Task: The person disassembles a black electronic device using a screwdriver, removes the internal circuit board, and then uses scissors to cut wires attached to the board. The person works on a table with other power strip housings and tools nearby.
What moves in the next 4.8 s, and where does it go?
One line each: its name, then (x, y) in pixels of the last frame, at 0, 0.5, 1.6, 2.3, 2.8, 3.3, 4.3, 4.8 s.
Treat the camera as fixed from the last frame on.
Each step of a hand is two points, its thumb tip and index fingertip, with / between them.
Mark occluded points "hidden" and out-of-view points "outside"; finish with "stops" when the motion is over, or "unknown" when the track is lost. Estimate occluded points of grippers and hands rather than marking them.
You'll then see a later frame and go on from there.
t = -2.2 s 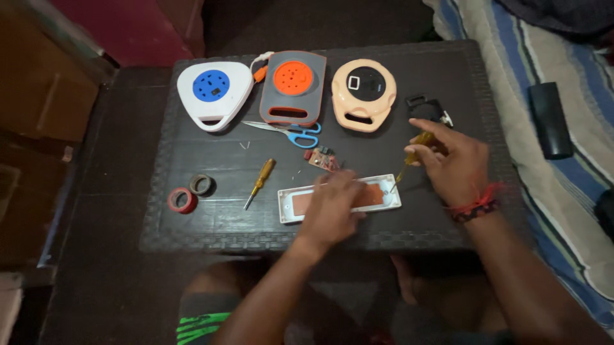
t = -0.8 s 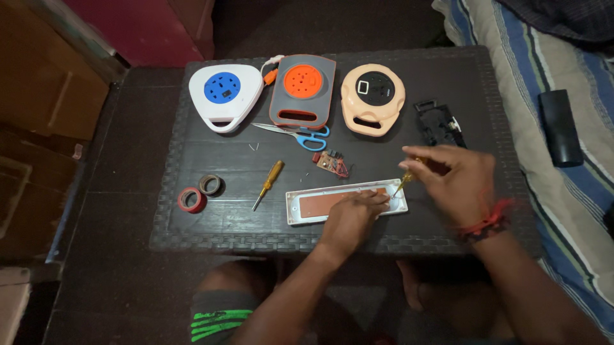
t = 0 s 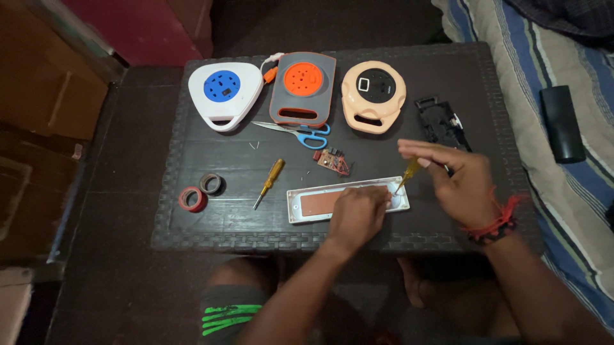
yellow-handled screwdriver: (410, 171) (403, 172) (408, 166) (406, 169) (403, 172) (426, 158) (439, 148) (420, 152)
left hand: (385, 203)/(388, 198) (391, 199)/(390, 193) (393, 195)/(392, 191) (392, 195)/(392, 192) (393, 194)/(392, 190) (394, 193)/(392, 191) (394, 186)/(389, 183) (277, 168)/(278, 168)
right hand: (419, 159)/(404, 147) (403, 168)/(391, 153) (412, 159)/(394, 139) (409, 162)/(391, 142) (406, 162)/(389, 145) (437, 136)/(427, 121) (465, 120)/(463, 107) (434, 124)/(431, 114)

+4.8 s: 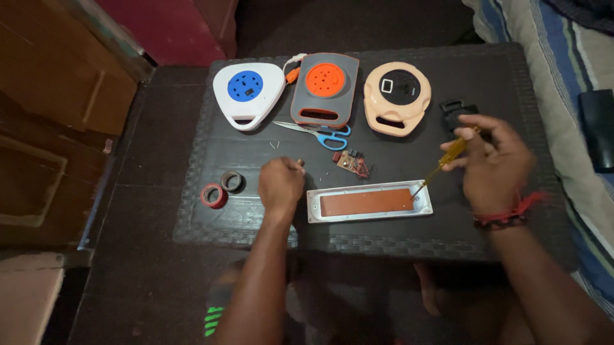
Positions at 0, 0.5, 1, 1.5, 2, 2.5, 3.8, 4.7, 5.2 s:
yellow-handled screwdriver: (448, 156) (422, 164) (384, 170) (378, 171) (378, 172) (367, 179) (364, 179) (362, 184) (362, 186)
left hand: (300, 166)/(300, 166) (301, 172)/(299, 171) (363, 202)/(362, 200) (365, 203)/(357, 194) (365, 204)/(356, 195) (365, 202)/(356, 194) (365, 199)/(360, 193) stops
right hand: (465, 128)/(461, 117) (418, 149)/(421, 131) (392, 161)/(390, 140) (381, 164)/(379, 143) (382, 164)/(380, 144) (368, 167)/(366, 153) (369, 171)/(357, 155) (366, 170)/(354, 159) (364, 174)/(353, 158)

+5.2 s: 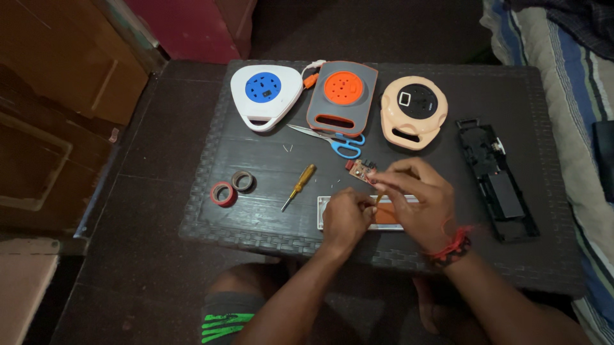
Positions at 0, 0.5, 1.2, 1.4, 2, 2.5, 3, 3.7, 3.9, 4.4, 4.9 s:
yellow-handled screwdriver: (380, 196) (417, 174) (422, 174) (419, 173) (363, 185) (348, 196) (340, 200) (335, 200) (334, 201) (333, 199) (336, 204)
white rectangular housing frame: (379, 213) (379, 214) (383, 216) (383, 216) (369, 213) (363, 213) (370, 213) (379, 211) stops
left hand: (376, 208)/(372, 201) (370, 209)/(369, 205) (330, 183)/(333, 180) (324, 178)/(328, 177) (329, 220)/(308, 219) (325, 219)/(316, 225) (332, 219)/(319, 224) (336, 209)/(333, 208) (336, 220)/(334, 214) (339, 212)/(333, 207) (339, 215)/(337, 210)
right hand: (383, 185)/(373, 167) (432, 156)/(426, 142) (438, 158)/(434, 142) (435, 158)/(433, 142) (369, 180)/(368, 157) (349, 190)/(348, 167) (346, 192)/(330, 173) (337, 199)/(323, 185) (344, 198)/(324, 184) (338, 200)/(324, 187) (341, 193)/(333, 180)

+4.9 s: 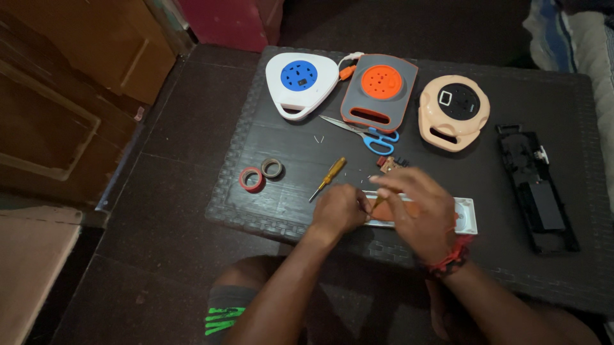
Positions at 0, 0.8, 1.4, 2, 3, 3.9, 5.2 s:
yellow-handled screwdriver: (378, 201) (435, 176) (474, 174) (484, 181) (476, 188) (477, 188) (473, 199)
white rectangular housing frame: (416, 213) (419, 211) (418, 213) (405, 210) stops
left hand: (368, 213)/(366, 208) (366, 199)/(363, 204) (363, 177)/(362, 177) (424, 218)/(429, 213) (432, 223)/(435, 216) (434, 224)/(433, 215) (439, 223)/(440, 213)
right hand: (384, 190)/(377, 176) (455, 153)/(449, 145) (495, 147)/(491, 140) (488, 169)/(494, 143) (474, 176)/(477, 153) (476, 176)/(480, 152) (485, 187)/(468, 172)

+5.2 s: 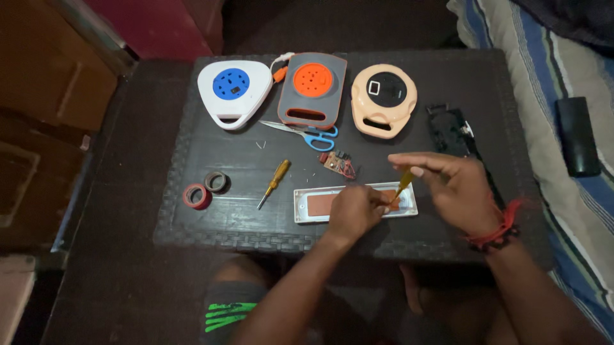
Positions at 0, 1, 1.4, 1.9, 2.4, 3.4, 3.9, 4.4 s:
yellow-handled screwdriver: (404, 182) (402, 179) (406, 174) (452, 157) (453, 169) (399, 197) (473, 209) (499, 215)
white rectangular housing frame: (355, 203) (353, 201) (354, 202) (354, 201) (368, 204) (401, 199) (400, 206) (396, 211)
left hand: (387, 208)/(388, 199) (389, 208)/(392, 200) (391, 209)/(392, 199) (384, 207)/(394, 204) (315, 168)/(320, 169) (310, 176)/(323, 182) (305, 153)/(315, 149) (389, 223)/(385, 217)
right hand: (412, 170)/(396, 157) (408, 176)/(392, 159) (418, 164)/(400, 147) (482, 128)/(469, 116) (459, 136)/(455, 123) (404, 216)/(385, 193) (461, 176)/(457, 148) (555, 181)/(524, 178)

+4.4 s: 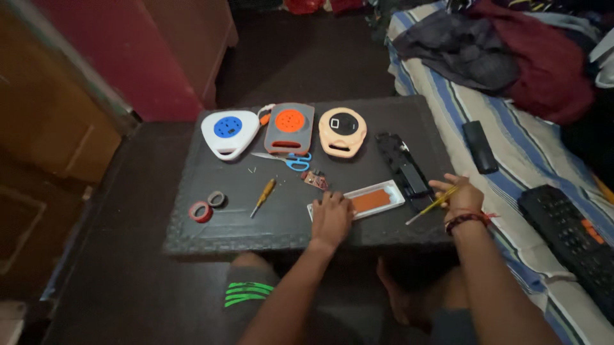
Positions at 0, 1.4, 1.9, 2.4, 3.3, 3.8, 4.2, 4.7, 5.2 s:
yellow-handled screwdriver: (435, 203) (411, 221) (425, 233) (411, 190) (396, 190) (401, 191) (381, 200) (385, 198) (404, 231)
orange rectangular circuit board: (368, 201) (398, 187) (407, 199) (404, 198) (377, 176) stops
white rectangular housing frame: (358, 202) (349, 213) (350, 215) (349, 214) (347, 214) (357, 212) (352, 210) (353, 214) (342, 214)
silver perforated LED reflector: (391, 195) (391, 195) (391, 195) (391, 195) (354, 209) (335, 180) (352, 172) (349, 176) (344, 183)
left hand: (354, 212)/(351, 208) (347, 216)/(351, 211) (347, 220)/(344, 215) (343, 217)/(344, 212) (353, 232)/(346, 203) (346, 194)/(320, 171) (353, 195)/(342, 164) (354, 204)/(353, 191) (354, 231)/(346, 195)
right hand: (461, 173)/(445, 175) (399, 175)/(403, 192) (405, 186)/(414, 198) (402, 199)/(410, 190) (375, 198)/(391, 196) (385, 192)/(391, 195) (364, 214)/(383, 206) (368, 214)/(389, 203) (371, 196)/(373, 203)

